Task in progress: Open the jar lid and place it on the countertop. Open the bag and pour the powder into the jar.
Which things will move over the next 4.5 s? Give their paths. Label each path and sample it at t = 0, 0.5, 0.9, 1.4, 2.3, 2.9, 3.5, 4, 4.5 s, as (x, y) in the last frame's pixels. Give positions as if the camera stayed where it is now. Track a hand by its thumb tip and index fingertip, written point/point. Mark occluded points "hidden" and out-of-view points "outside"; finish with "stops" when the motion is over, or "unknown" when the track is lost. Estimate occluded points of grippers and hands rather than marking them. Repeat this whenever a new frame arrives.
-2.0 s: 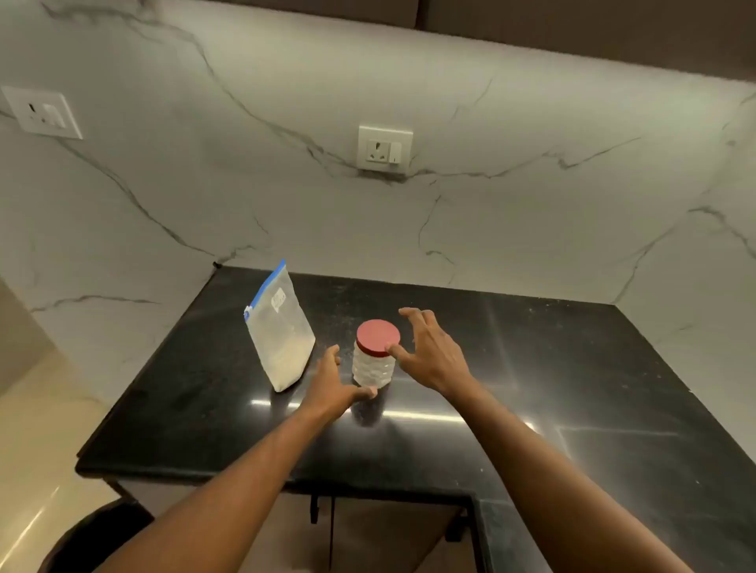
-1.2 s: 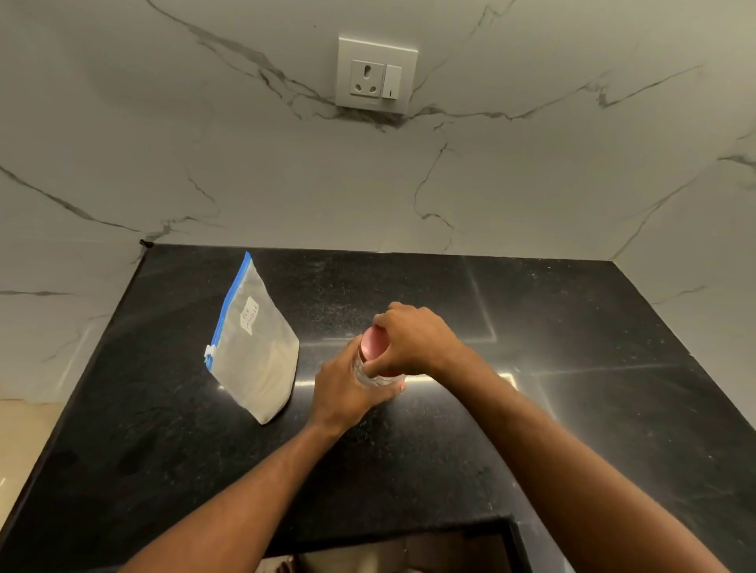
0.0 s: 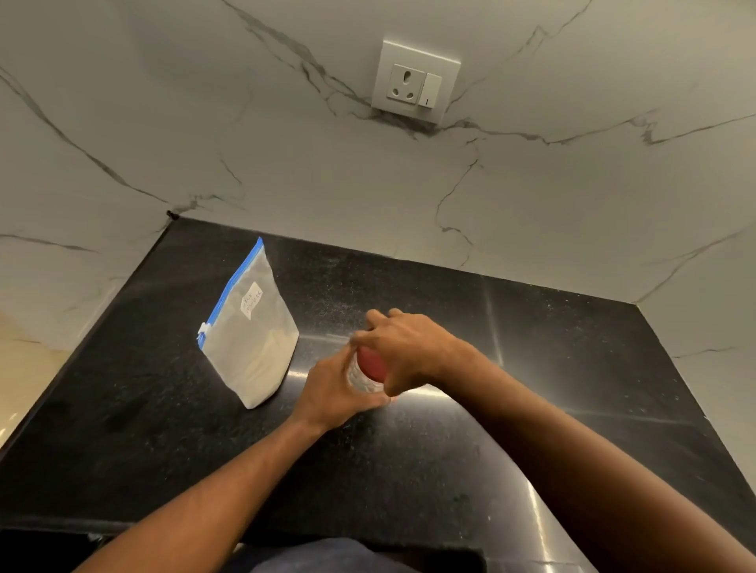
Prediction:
red jar lid: (377, 359) (435, 361) (425, 383) stops
translucent bag with blue zipper: (249, 327) (249, 327) (249, 327) (249, 327) (254, 349) (254, 341) (254, 345) (256, 342) (253, 352)
left hand: (396, 395)/(376, 345) (396, 387)/(365, 329) (398, 387)/(350, 317) (271, 325)/(244, 303) (204, 356)/(192, 342) (199, 340)/(191, 332) (226, 305)/(234, 306) (185, 293)/(189, 288) (284, 267)/(264, 299)
right hand: (376, 387)/(353, 339) (419, 376)/(446, 380) (413, 393)/(432, 392) (294, 302)/(286, 282) (242, 301)/(219, 292) (273, 249)/(266, 239) (238, 299)/(235, 305) (284, 303)/(277, 318) (270, 304)/(261, 317)

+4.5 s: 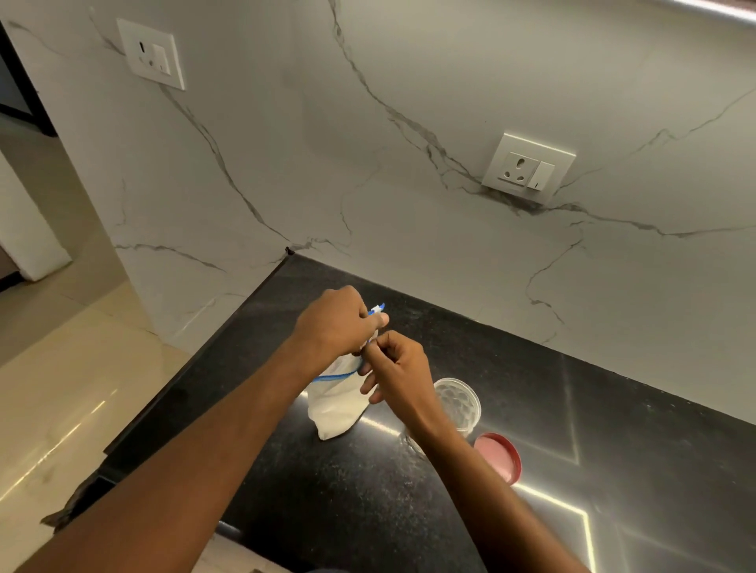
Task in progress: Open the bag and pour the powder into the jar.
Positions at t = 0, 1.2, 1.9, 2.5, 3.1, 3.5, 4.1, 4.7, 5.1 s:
translucent bag with blue zipper: (339, 384) (559, 384) (563, 407) (558, 393) (549, 391) stops
left hand: (386, 313)/(363, 338) (614, 313)/(603, 333) (487, 364)/(497, 352) (474, 353)/(478, 336) (467, 355)/(472, 337) stops
right hand: (369, 344)/(360, 354) (614, 413)/(616, 410) (670, 411)/(684, 408) (660, 377)/(678, 370) (646, 375)/(661, 362) (644, 370)/(659, 358) (641, 365)/(656, 353) (643, 365)/(657, 355) (642, 362)/(664, 359)

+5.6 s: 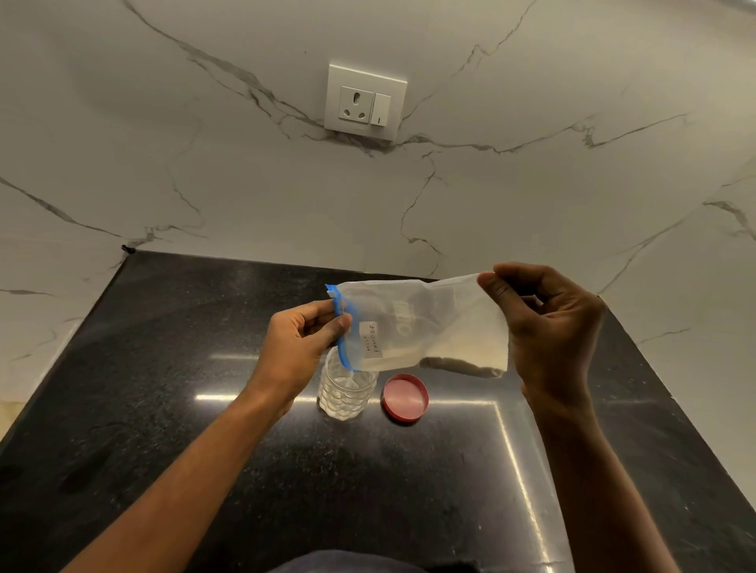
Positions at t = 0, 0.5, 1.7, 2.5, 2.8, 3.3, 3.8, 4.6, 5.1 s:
left hand: (344, 319)/(346, 298) (346, 325)/(348, 303) (449, 295)/(438, 265) (346, 352)/(350, 332) stops
right hand: (488, 275)/(501, 264) (487, 273)/(498, 263) (466, 337)/(465, 334) (463, 322)/(458, 331) (459, 322)/(455, 327) (461, 318)/(460, 322) (465, 317)/(463, 317) (466, 311)/(464, 309) (455, 313)/(456, 309)

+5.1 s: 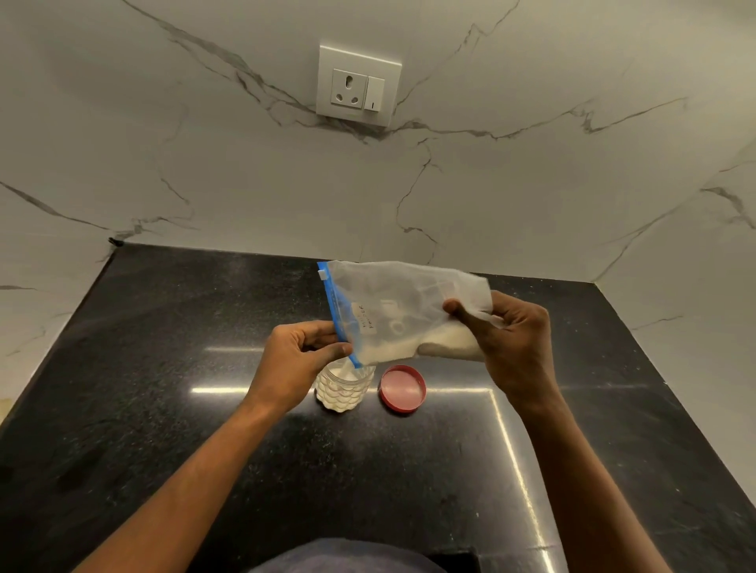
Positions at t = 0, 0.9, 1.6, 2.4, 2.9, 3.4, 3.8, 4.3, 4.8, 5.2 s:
left hand: (348, 349)/(349, 326) (342, 318)/(345, 310) (342, 324)/(343, 313) (341, 324)/(342, 313) (344, 325)/(343, 313) (346, 324)/(346, 314) (340, 320)/(339, 310) (364, 317)/(365, 303) (356, 321)/(353, 308) (338, 351)/(336, 320)
right hand: (454, 304)/(455, 300) (452, 301)/(454, 299) (452, 302)/(453, 305) (451, 298)/(450, 308) (445, 300)/(444, 313) (446, 298)/(448, 313) (447, 299)/(449, 311) (459, 310)/(453, 311) (460, 358)/(461, 348) (477, 329)/(472, 321)

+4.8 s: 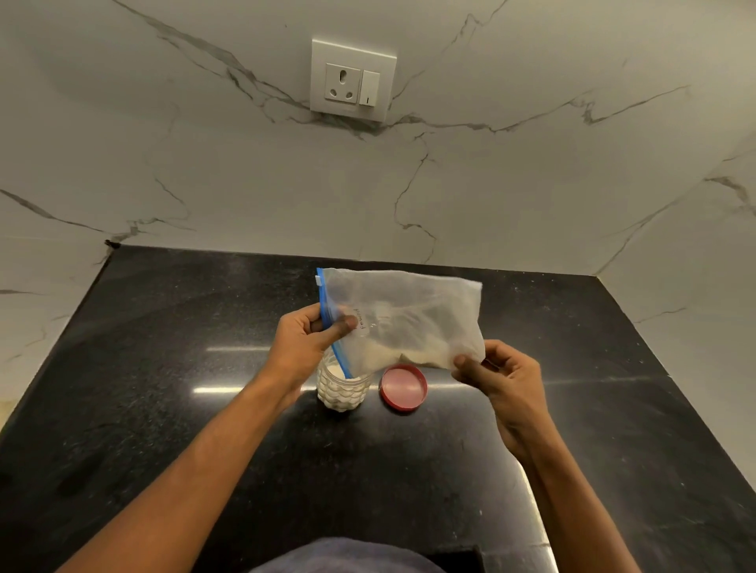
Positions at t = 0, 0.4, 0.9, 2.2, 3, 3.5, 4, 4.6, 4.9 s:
translucent bag with blue zipper: (402, 320) (396, 314) (382, 305) (388, 296) (374, 314) (369, 301) (374, 318) (372, 310) (378, 321)
left hand: (354, 321)/(350, 308) (337, 351)/(334, 321) (335, 354)/(330, 324) (336, 346)/(309, 302) (330, 351)/(315, 317) (329, 356)/(312, 322) (337, 357)/(321, 319) (335, 353)/(319, 315) (332, 355)/(316, 314)
right hand: (460, 357)/(460, 347) (476, 328)/(471, 320) (470, 317)/(464, 309) (473, 305)/(467, 299) (450, 316)/(458, 302) (441, 307)/(441, 298) (400, 299)/(411, 289) (407, 283)/(414, 291) (406, 330)/(419, 273)

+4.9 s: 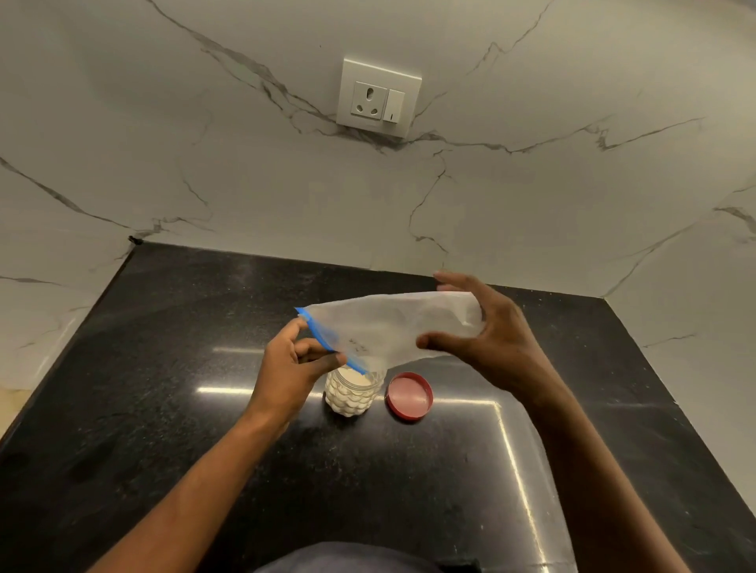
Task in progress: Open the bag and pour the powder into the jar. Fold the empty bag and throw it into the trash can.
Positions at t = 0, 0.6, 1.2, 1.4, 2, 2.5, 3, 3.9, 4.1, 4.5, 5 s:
translucent bag with blue zipper: (392, 327) (397, 319) (434, 312) (455, 331) (411, 379) (424, 362) (432, 347) (428, 337) (414, 331) (408, 323) (422, 301)
left hand: (344, 358)/(331, 318) (344, 352)/(336, 322) (376, 308)/(378, 292) (408, 317)/(413, 291) (370, 269)/(368, 263) (474, 280)/(468, 272) (427, 274)/(418, 269) (407, 309)/(396, 271) (399, 291)/(394, 283) (378, 313)/(381, 300) (348, 329)/(378, 304)
right hand: (420, 337)/(435, 283) (466, 321)/(459, 309) (469, 310)/(512, 256) (448, 291)/(444, 276) (507, 292)/(503, 279) (495, 290)/(485, 280) (507, 274)/(503, 274) (521, 270)/(507, 268) (486, 280)/(472, 271) (446, 323)/(446, 298) (467, 334)/(455, 322)

